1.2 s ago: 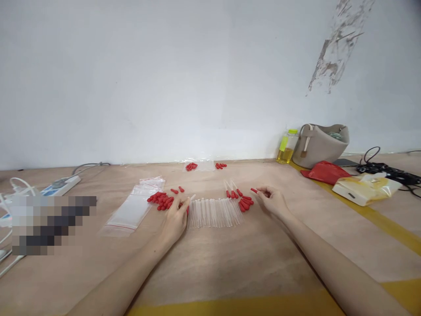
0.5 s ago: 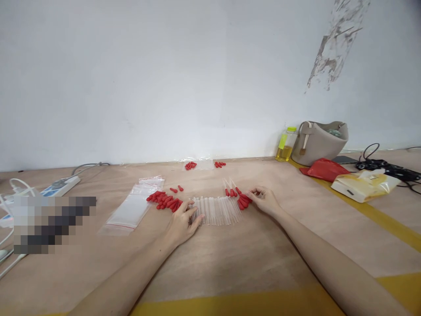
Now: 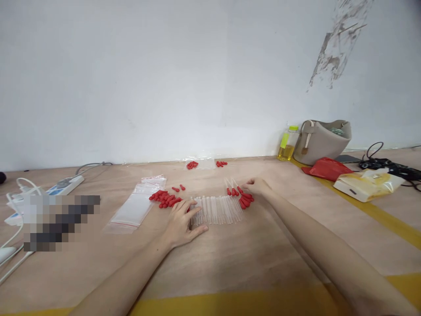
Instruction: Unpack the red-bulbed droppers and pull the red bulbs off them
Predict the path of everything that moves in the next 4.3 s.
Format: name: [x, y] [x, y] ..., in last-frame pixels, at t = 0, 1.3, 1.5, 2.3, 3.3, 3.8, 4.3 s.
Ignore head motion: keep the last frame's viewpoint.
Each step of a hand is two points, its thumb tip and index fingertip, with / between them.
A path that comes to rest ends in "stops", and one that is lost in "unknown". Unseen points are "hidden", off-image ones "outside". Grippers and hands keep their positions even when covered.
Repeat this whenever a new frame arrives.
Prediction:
clear dropper tube: [236, 183] [209, 223] [209, 224] [189, 200] hidden hidden hidden
red rubber bulb: [240, 190] [219, 223] [219, 224] [253, 184] [243, 196] hidden hidden
left hand: [205, 227]/[202, 209] [207, 222]/[209, 223] [208, 224]/[210, 224] [188, 206]/[194, 201] [197, 213]/[198, 206] [185, 205]/[187, 198] [187, 207]/[189, 200]
right hand: [243, 186]/[247, 188] [223, 220]/[222, 223] [224, 222]/[220, 224] [255, 187]/[256, 184] [245, 191]/[248, 195] [230, 188]/[237, 192] [230, 184]/[234, 192]

